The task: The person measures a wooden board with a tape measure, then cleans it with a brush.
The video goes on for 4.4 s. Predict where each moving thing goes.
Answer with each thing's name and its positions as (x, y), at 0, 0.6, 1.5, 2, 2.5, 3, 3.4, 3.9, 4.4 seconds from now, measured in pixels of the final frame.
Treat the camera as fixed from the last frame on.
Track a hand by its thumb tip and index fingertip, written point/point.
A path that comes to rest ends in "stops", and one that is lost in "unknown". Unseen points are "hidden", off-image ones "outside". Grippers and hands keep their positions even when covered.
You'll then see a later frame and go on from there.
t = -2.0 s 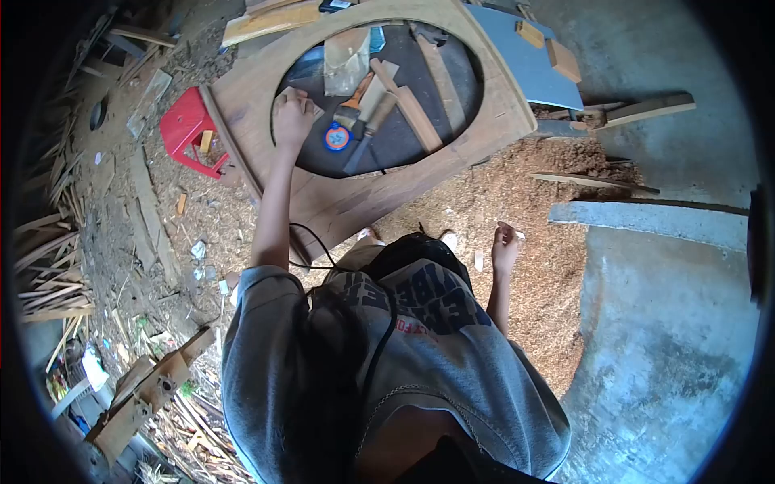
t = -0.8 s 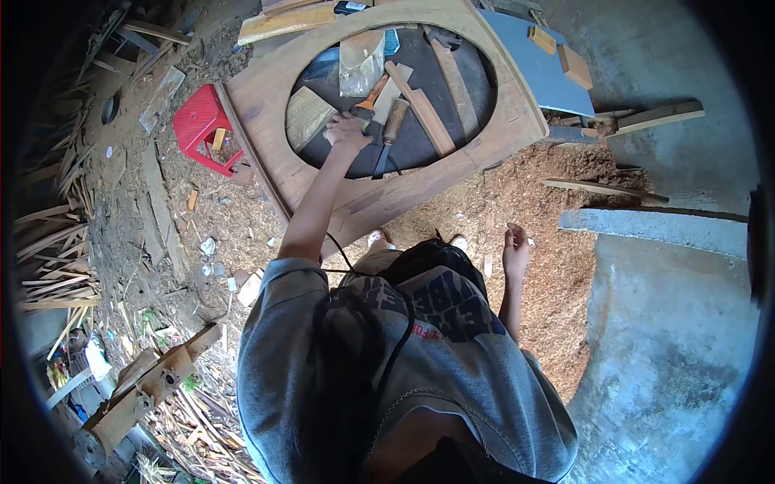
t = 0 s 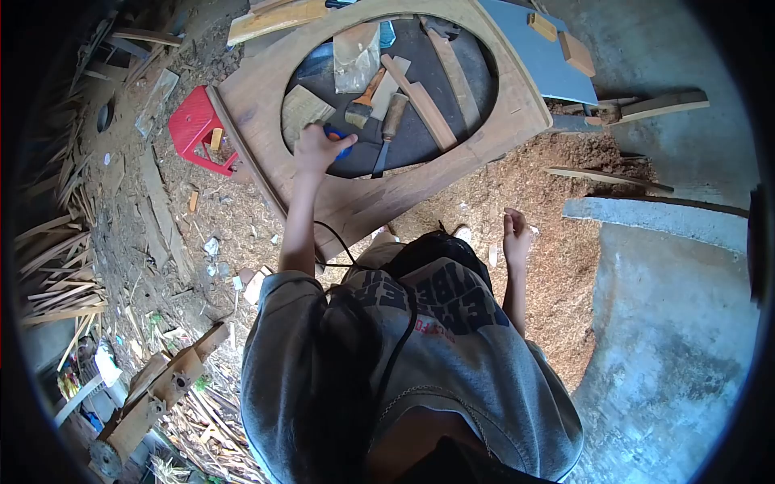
blue and orange tape measure: (338, 143) (415, 225) (361, 327) (274, 282) (259, 282) (272, 289) (287, 265) (296, 241) (335, 254)
left hand: (353, 141)/(327, 139) (414, 241)/(420, 204) (333, 314)/(343, 309) (263, 264)/(281, 290) (241, 262)/(252, 262) (256, 279)/(273, 264) (277, 250)/(284, 245) (249, 168)/(253, 170) (233, 73)/(233, 71)
right hand: (507, 217)/(507, 211) (407, 234)/(411, 209) (352, 335)/(360, 321) (271, 282)/(280, 273) (243, 276)/(262, 268) (266, 277)/(275, 271) (290, 266)/(294, 248) (269, 239)/(299, 242) (312, 249)/(338, 256)

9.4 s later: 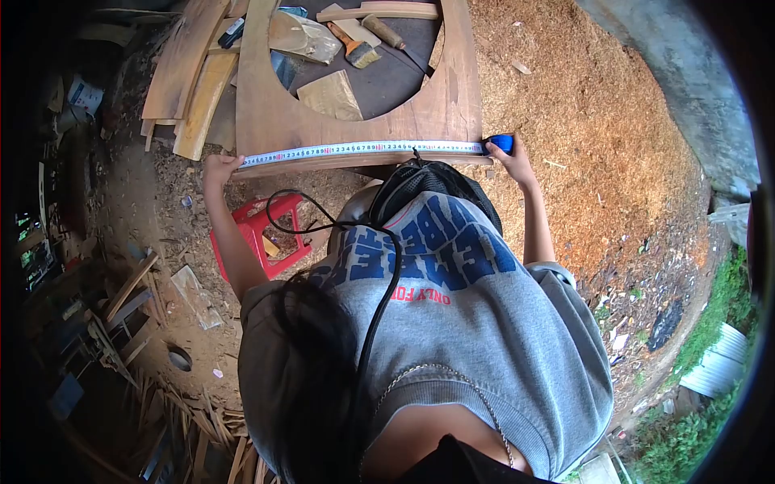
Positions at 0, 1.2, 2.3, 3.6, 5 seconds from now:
blue and orange tape measure: (499, 144) (499, 144) (499, 143) (498, 144) (386, 126)
right hand: (487, 145)/(501, 136) (489, 144)/(501, 139) (488, 145)/(500, 138) (488, 144)/(499, 139) (369, 137)/(393, 114)

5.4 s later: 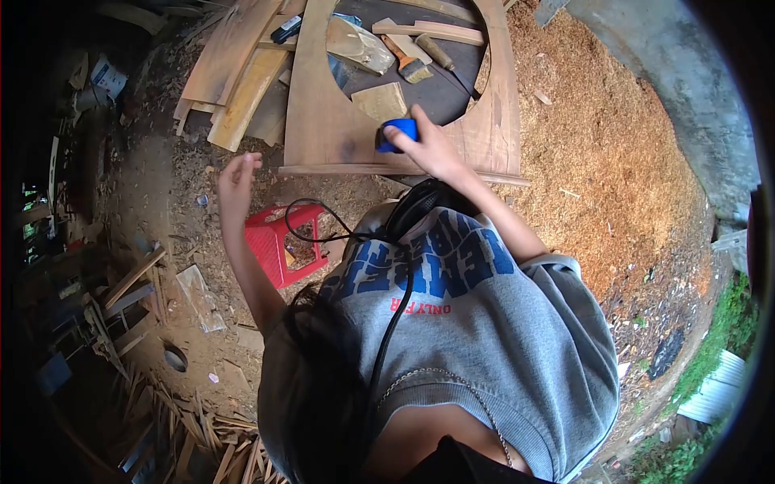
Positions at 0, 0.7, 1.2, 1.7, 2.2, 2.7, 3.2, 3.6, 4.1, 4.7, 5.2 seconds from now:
blue and orange tape measure: (397, 134) (427, 153) (418, 118) (419, 99) (420, 99) (419, 103) (520, 109) (537, 117) (534, 118) stops
left hand: (251, 157)/(258, 156) (396, 142)/(397, 145) (278, 116)/(279, 127) (282, 111)/(280, 119) (280, 112)/(275, 116) (307, 107)/(284, 115) stops
right hand: (388, 131)/(409, 126) (418, 154)/(436, 144) (403, 119)/(427, 110) (407, 101)/(429, 91) (410, 102)/(429, 93) (408, 107)/(427, 97) (510, 109)/(519, 106) (530, 115)/(537, 113) (523, 121)/(533, 113) (519, 123)/(538, 114) (522, 123)/(541, 117)

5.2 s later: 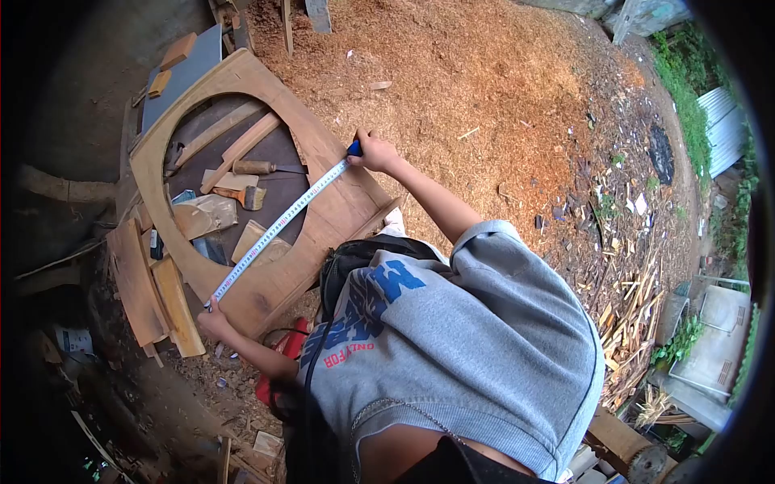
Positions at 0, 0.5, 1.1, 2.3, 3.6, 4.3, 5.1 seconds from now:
blue and orange tape measure: (355, 149) (355, 148) (356, 148) (356, 148) (356, 148) (350, 153) (336, 161)

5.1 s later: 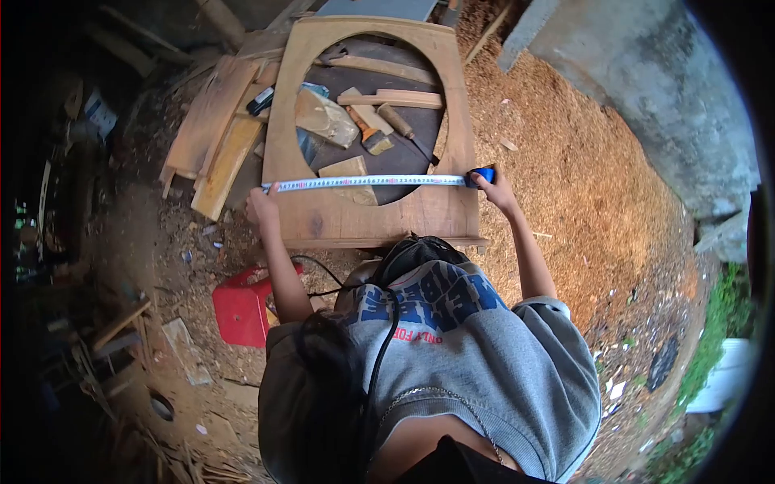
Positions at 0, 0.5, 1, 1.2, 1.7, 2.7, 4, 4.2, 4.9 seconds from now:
blue and orange tape measure: (481, 177) (323, 180) (297, 225) (276, 212) (252, 179) (248, 162) stops
wooden-handled chisel: (407, 132) (407, 132) (407, 132) (407, 132) (407, 132) (404, 130) (481, 70) (477, 46) (422, 29)
left hand: (276, 184)/(264, 194) (243, 210)/(237, 208) (300, 231)/(282, 210) (281, 217)/(267, 201) (257, 176)/(247, 173) (417, 132)/(400, 134) (489, 71)/(493, 63) (474, 42)/(470, 28) (465, 66)/(434, 56)
right hand: (473, 177)/(485, 173) (309, 180)/(333, 175) (292, 209)/(298, 217) (310, 204)/(312, 205) (441, 211)/(432, 209) (567, 226)/(558, 224) (501, 75)/(498, 65) (496, 50)/(495, 47) (440, 25)/(438, 27)

